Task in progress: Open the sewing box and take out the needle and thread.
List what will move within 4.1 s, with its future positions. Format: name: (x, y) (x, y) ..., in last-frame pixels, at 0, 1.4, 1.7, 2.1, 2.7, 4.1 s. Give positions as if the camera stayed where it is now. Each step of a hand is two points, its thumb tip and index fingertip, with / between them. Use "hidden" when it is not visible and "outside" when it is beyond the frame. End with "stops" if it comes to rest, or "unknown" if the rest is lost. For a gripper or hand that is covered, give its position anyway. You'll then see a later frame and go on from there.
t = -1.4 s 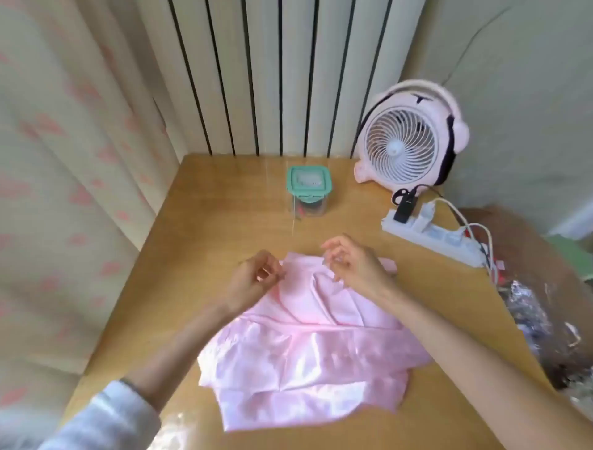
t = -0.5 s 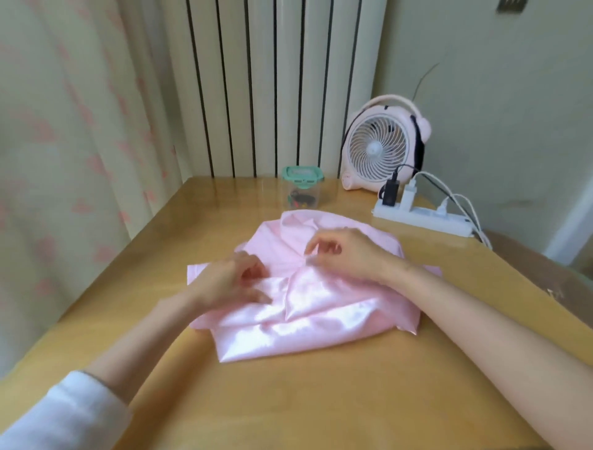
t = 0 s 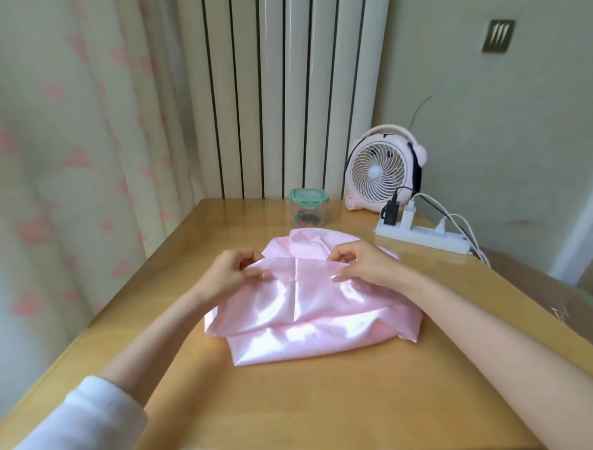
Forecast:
pink satin garment: (310, 299) (323, 314) stops
clear plastic sewing box: (309, 212) (311, 215) (307, 203) (311, 258) (301, 231) (313, 258)
green snap-on lid: (309, 196) (309, 196) (307, 177) (311, 234) (298, 202) (317, 219)
black round magnet: (309, 219) (311, 218) (306, 206) (309, 263) hidden (305, 255)
left hand: (272, 278)/(264, 275) (291, 189)/(298, 200) (290, 173)/(286, 183) (290, 228)/(289, 242) (301, 239)/(307, 212) (305, 278)/(299, 221)
right hand: (331, 284)/(329, 270) (322, 194)/(322, 195) (325, 178)/(324, 181) (331, 235)/(329, 237) (319, 192)/(329, 190) (325, 199)/(327, 203)

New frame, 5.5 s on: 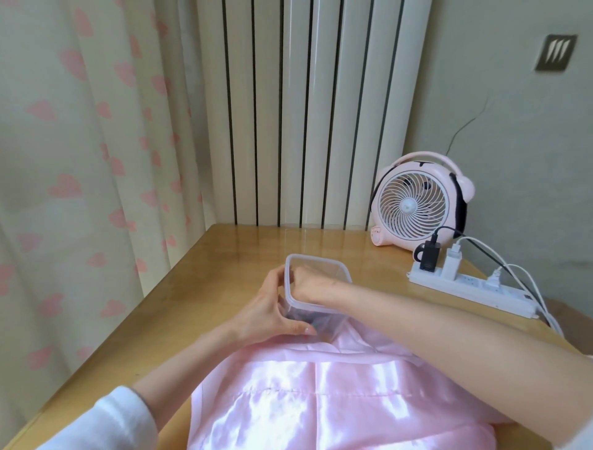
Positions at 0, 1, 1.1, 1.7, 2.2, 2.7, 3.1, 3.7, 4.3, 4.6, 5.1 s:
clear plastic sewing box: (317, 295) (296, 310) (311, 324) (230, 292) (223, 293) stops
red seam ripper: hidden (304, 236) (306, 242) (283, 302) stops
small spool of pink thread: hidden hidden hidden hidden (210, 315) (212, 315) (287, 258) (283, 281) stops
black round magnet: hidden (289, 326) (303, 338) (228, 298) (203, 298) stops
green seam ripper: hidden hidden (304, 351) (250, 331) (202, 314) stops
clear plastic cap: hidden (283, 213) (283, 225) hidden hidden hidden hidden hidden hidden hidden hidden
left hand: (315, 333)/(295, 267) (299, 344)/(271, 291) (312, 360)/(285, 298) (241, 332)/(210, 272) (235, 331)/(210, 269) (233, 336)/(206, 273) (237, 335)/(208, 274) stops
right hand: (281, 300)/(284, 297) (293, 228)/(283, 223) (296, 239)/(289, 236) (279, 306)/(274, 301) (238, 278)/(216, 285) (213, 313)/(211, 307) (283, 262)/(281, 256) (235, 313)/(226, 328) (240, 302)/(236, 308) (238, 307)/(231, 314) (233, 293)/(226, 297)

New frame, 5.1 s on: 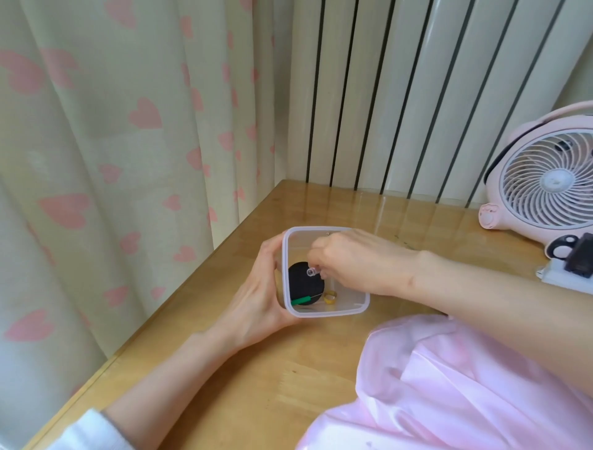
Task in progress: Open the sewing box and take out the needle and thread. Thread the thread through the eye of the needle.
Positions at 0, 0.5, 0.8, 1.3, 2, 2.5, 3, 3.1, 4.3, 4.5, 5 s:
clear plastic sewing box: (324, 271) (315, 265) (315, 268) (320, 271) (314, 270) (307, 265) (298, 256) stops
red seam ripper: (384, 289) (384, 289) (384, 289) (384, 289) (384, 289) (384, 289) (378, 292) (381, 289) (401, 281) (400, 283) (386, 279)
black round magnet: (305, 283) (301, 284) (304, 286) (299, 281) (323, 239) (309, 248) (289, 275) stops
green seam ripper: (302, 301) (302, 301) (302, 301) (302, 301) (316, 264) (294, 293) stops
left hand: (326, 316)/(299, 236) (321, 316)/(293, 236) (321, 317)/(293, 238) (324, 319)/(295, 237) (319, 308)/(292, 231) (317, 308)/(287, 232) (306, 251)/(269, 196) (342, 288)/(357, 215) (368, 280)/(359, 286) (368, 276)/(365, 276) (384, 294)/(363, 279)
right hand: (318, 262)/(309, 266) (311, 285)/(294, 261) (304, 281)/(293, 265) (309, 301)/(297, 291) (331, 264)/(309, 253) (305, 270)/(289, 243) (381, 298)/(385, 294) (386, 292)/(390, 289) (408, 276)/(401, 282) (406, 277)/(400, 281) (393, 273)/(385, 275)

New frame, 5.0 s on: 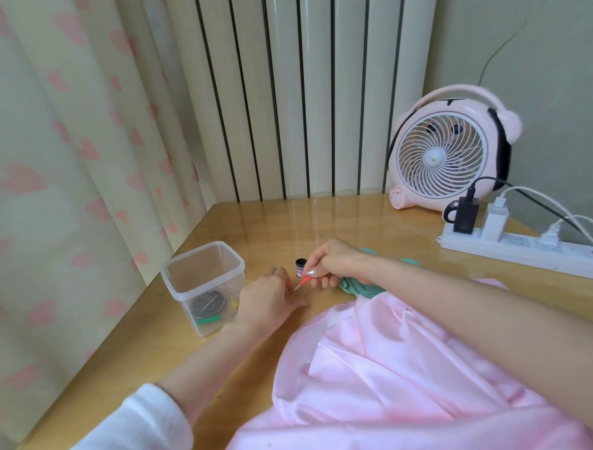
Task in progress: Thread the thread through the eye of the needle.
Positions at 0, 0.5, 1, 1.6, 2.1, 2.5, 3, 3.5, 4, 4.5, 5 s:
clear plastic sewing box: (206, 288) (206, 288) (206, 288) (191, 265) (181, 269) stops
green snap-on lid: (371, 281) (371, 281) (371, 281) (363, 259) (250, 251) (259, 261) stops
black round magnet: (207, 304) (207, 304) (198, 293) (189, 280) stops
green seam ripper: (208, 320) (208, 320) (208, 320) (179, 294) (176, 294) stops
silver sewing needle: hidden hidden (300, 302) (300, 302) (300, 302) (300, 303) (298, 305) (305, 307) (313, 310) (322, 313) (314, 317)
left hand: (306, 295)/(287, 286) (275, 296)/(290, 285) (253, 282)/(206, 211) (191, 279)/(188, 225) (193, 288)/(190, 228) (289, 305)/(277, 293) (259, 301)/(252, 300) (285, 303)/(283, 300) (303, 293)/(289, 267) (292, 291)/(294, 293) (278, 303)/(287, 301)
right hand: (312, 273)/(304, 277) (301, 284)/(301, 282) (348, 251)/(357, 242) (376, 241)/(379, 242) (266, 241)/(272, 233) (315, 286)/(305, 283) (303, 303)/(298, 298) (308, 289)/(305, 294) (315, 264)/(316, 266) (308, 259)/(308, 260) (313, 321)/(325, 309)

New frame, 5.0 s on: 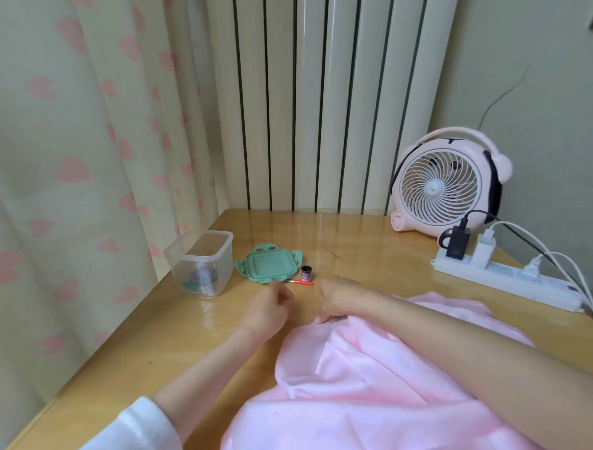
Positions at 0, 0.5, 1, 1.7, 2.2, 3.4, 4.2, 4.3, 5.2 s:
silver sewing needle: (316, 317) (309, 320) (312, 316) (320, 273) (318, 278) (315, 285) (312, 286) (311, 289) (308, 321)
silver sewing needle: hidden (261, 314) hidden hidden (304, 308) hidden (292, 291) hidden hidden
left hand: (284, 302)/(292, 301) (269, 313)/(274, 311) (282, 315)/(287, 311) (303, 296)/(309, 298) (309, 297)/(308, 301) (304, 302)/(303, 306) (302, 296)/(304, 303) (301, 300)/(301, 306) (309, 319)/(302, 315)
right hand: (314, 322)/(326, 312) (326, 321)/(325, 325) (318, 320)/(316, 323) (316, 285)/(309, 282) (313, 290)/(305, 287) (314, 291)/(311, 290) (316, 287)/(320, 289) (315, 288)/(319, 290) (311, 296)/(315, 296)

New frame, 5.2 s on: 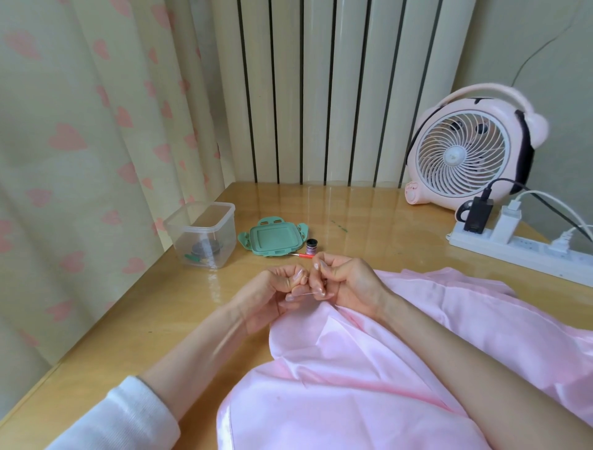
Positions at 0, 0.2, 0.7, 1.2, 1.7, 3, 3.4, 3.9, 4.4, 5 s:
pink satin garment: (394, 369) (394, 369) (394, 369) (394, 369) (394, 369) (394, 369) (394, 369) (402, 360) (408, 353) (423, 347)
silver sewing needle: (309, 294) (314, 284) (325, 262) (328, 271) hidden (327, 279) (322, 283) hidden hidden (318, 283)
silver sewing needle: hidden hidden (286, 259) (307, 290) hidden hidden hidden hidden hidden hidden
left hand: (311, 292)/(302, 287) (306, 282)/(310, 282) (293, 261)/(293, 268) (303, 304)/(309, 304) (293, 261)/(293, 266) (196, 238)/(192, 237) (291, 255)/(278, 273) (326, 288)/(328, 299) (314, 283)/(313, 281) (357, 332)/(384, 304)
right hand: (314, 269)/(317, 269) (313, 262)/(318, 264) (323, 256)/(327, 255) (318, 263)/(324, 260) (320, 255)/(321, 256) (321, 258)/(321, 258) (323, 269)/(324, 270) (309, 273)/(303, 270) (340, 280)/(339, 271) (314, 245)/(311, 239)

